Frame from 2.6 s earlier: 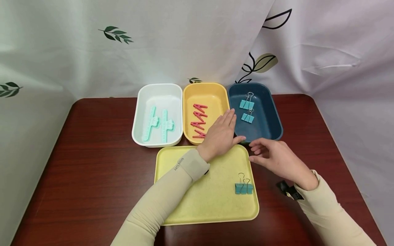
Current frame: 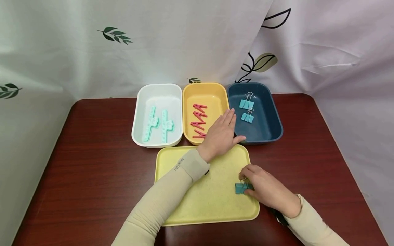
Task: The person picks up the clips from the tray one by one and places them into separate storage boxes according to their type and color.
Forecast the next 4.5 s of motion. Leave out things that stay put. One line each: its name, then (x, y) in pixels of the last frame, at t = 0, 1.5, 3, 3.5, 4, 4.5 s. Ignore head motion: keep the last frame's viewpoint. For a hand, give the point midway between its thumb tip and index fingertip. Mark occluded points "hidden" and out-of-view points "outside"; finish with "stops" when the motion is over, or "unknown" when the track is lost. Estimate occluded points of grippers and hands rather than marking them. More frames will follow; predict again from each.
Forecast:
pair of teal binder clips: (244, 188) (242, 186) (244, 182) (246, 177) (251, 170) (258, 158)
right hand: (242, 189) (239, 184) (241, 179) (244, 174) (250, 167) (257, 154)

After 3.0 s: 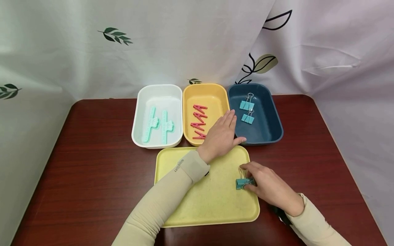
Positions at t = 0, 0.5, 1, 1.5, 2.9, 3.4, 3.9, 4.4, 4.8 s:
pair of teal binder clips: (244, 183) (247, 178) (252, 172) (258, 159) (262, 135) (259, 131) (257, 130) (254, 129) (250, 131)
right hand: (241, 180) (244, 176) (250, 168) (257, 155) (263, 129) (261, 126) (259, 124) (255, 125) (253, 126)

